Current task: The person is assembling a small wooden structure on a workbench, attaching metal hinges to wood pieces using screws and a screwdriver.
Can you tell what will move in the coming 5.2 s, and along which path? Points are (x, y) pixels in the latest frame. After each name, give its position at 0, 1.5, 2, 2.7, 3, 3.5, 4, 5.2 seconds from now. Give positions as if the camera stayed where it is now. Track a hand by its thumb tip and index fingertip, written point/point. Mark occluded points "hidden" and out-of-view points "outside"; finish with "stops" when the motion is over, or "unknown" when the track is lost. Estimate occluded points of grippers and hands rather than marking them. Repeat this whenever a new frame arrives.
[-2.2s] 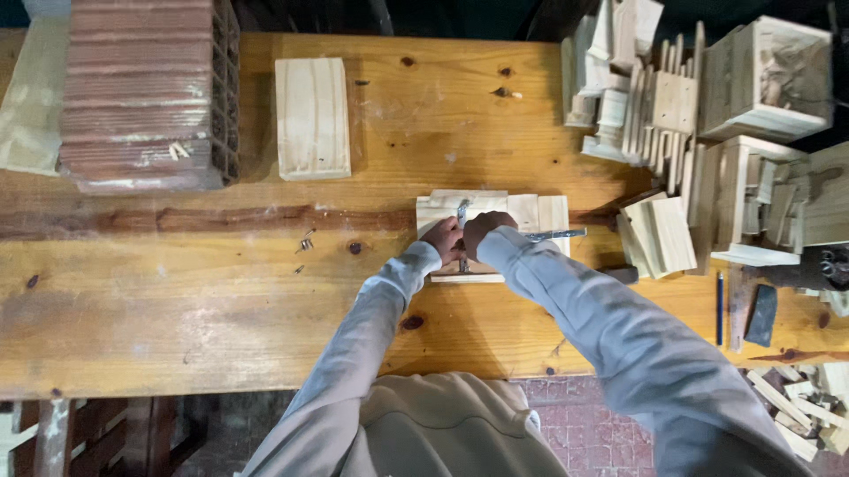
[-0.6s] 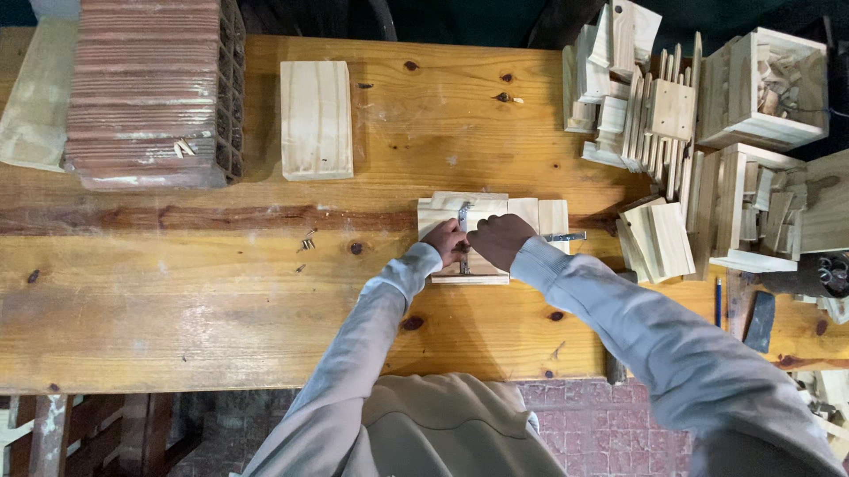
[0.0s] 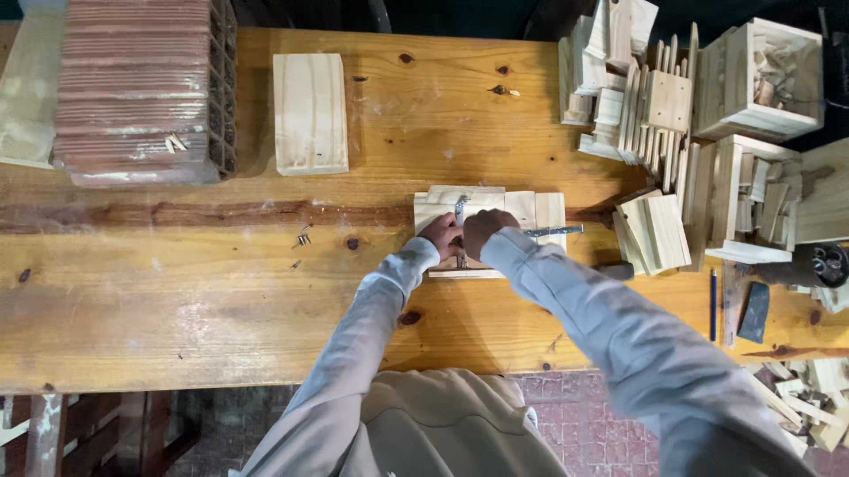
left hand: (464, 254)/(462, 240) (465, 255)/(464, 240) (465, 254)/(464, 240) (467, 250)/(466, 236) (461, 247)/(462, 237) (468, 249)/(468, 237) (465, 252)/(465, 231) (383, 246)/(381, 240)
right hand: (474, 242)/(479, 238) (483, 246)/(485, 243) (490, 243)/(488, 246) (486, 245)/(494, 244) (473, 247)/(478, 250) (479, 240)/(497, 247) (476, 236)/(478, 245) (509, 237)/(516, 235)

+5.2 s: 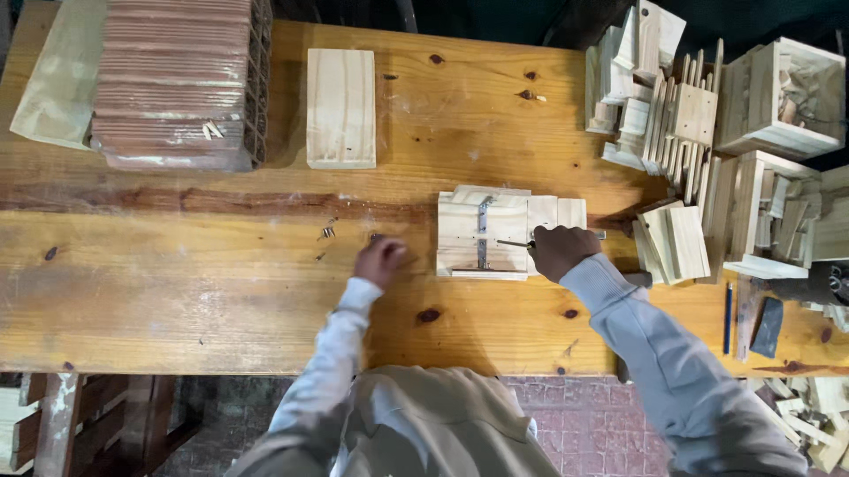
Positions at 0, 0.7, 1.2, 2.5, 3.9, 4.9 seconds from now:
screwdriver with black and yellow handle: (523, 245) (508, 250) (507, 251) (509, 249) (523, 251) (498, 250)
left hand: (408, 248)/(405, 242) (319, 268)/(314, 262) (325, 261)/(316, 257) (478, 258)/(483, 254) (483, 259)/(479, 261) (480, 260)/(483, 261)
right hand: (540, 246)/(546, 244) (516, 253)/(523, 251) (515, 253)/(523, 252) (523, 251)/(524, 249) (541, 253)/(543, 257) (523, 249)/(517, 254)

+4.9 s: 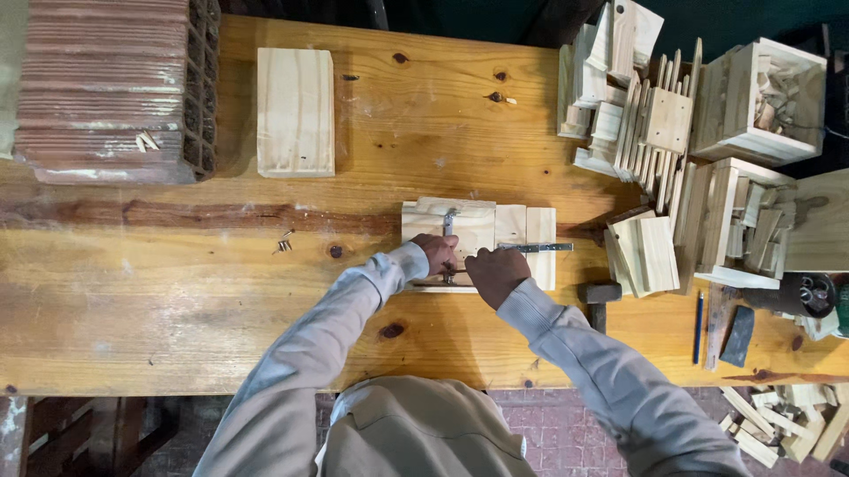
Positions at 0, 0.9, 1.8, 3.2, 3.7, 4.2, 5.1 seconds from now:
left hand: (450, 274)/(453, 275) (440, 268)/(444, 268) (451, 263)/(448, 245) (450, 263)/(451, 257) (450, 264)/(453, 258) (455, 265)/(456, 268) (458, 275)/(461, 273)
right hand: (488, 270)/(482, 274) (473, 277)/(474, 288) (474, 276)/(479, 280) (464, 272)/(465, 277) (467, 282)/(466, 276) (472, 292)/(475, 283) (479, 285)/(480, 288)

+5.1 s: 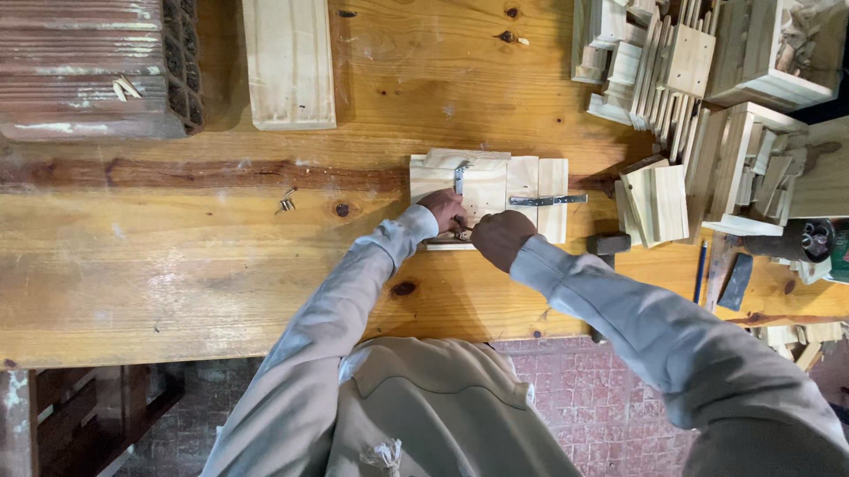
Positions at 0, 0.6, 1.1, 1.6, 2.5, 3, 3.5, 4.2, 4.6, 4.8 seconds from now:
right hand: (490, 237)/(491, 240) (485, 236)/(501, 229) (494, 241)/(494, 246) (489, 224)/(498, 225) (486, 237)/(493, 234) (479, 234)/(482, 237) (482, 228)/(482, 227) (483, 230)/(487, 231) (478, 231)/(470, 227) (471, 227)/(473, 232)

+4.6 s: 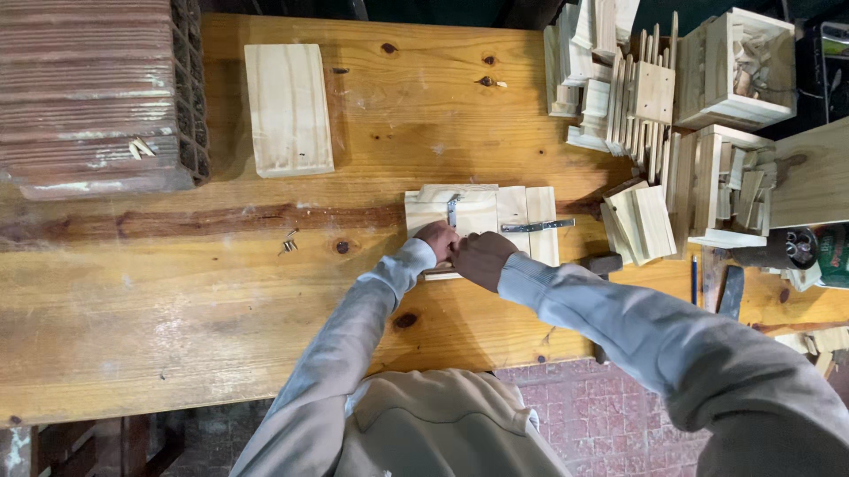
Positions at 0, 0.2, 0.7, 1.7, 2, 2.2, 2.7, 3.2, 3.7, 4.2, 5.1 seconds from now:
left hand: (455, 250)/(453, 247) (453, 249)/(452, 248) (456, 249)/(454, 244) (459, 255)/(458, 251) (458, 254)/(458, 250) (453, 248)/(458, 239) (450, 248)/(454, 247) (459, 231)/(463, 231) (460, 252)/(452, 250) (453, 255)/(461, 236) (447, 249)/(451, 242)
right hand: (473, 260)/(465, 256) (466, 256)/(468, 260) (470, 261)/(465, 255) (486, 256)/(477, 252) (467, 263)/(459, 259) (457, 256)/(461, 257) (462, 253)/(465, 259) (461, 254)/(455, 254) (462, 249)/(462, 243) (457, 241)/(462, 248) (452, 241)/(457, 235)

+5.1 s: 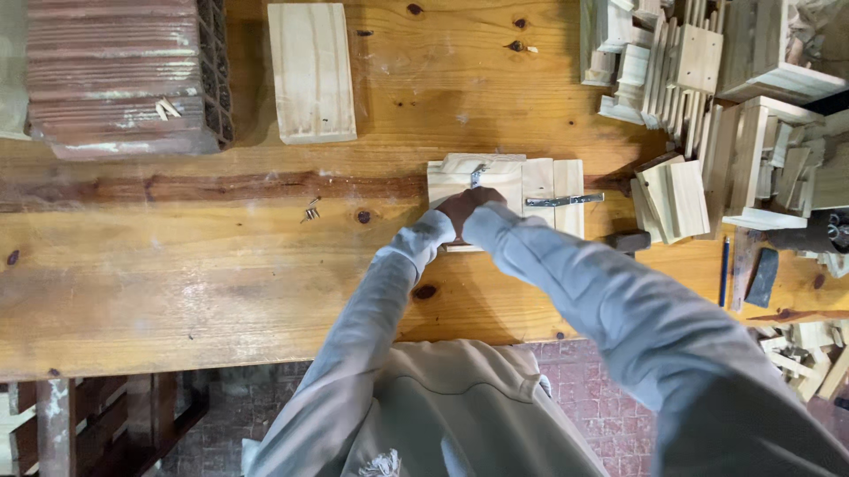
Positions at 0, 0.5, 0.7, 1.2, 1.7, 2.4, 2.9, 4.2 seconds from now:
screwdriver with black and yellow handle: hidden hidden hidden hidden (501, 228) (506, 297) (499, 284) (509, 283)
left hand: (465, 228)/(469, 221) (467, 228)/(466, 224) (471, 228)/(472, 221) (469, 221)/(472, 218) (475, 230)/(476, 224) (470, 234)/(469, 225) (483, 246)/(475, 230) (519, 218)/(511, 209)
right hand: (470, 219)/(476, 214) (480, 230)/(480, 235) (479, 229)/(480, 224) (475, 232)/(480, 241) (518, 230)/(525, 242) (497, 304)/(501, 297) (497, 287)/(506, 277) (550, 199)/(556, 191)

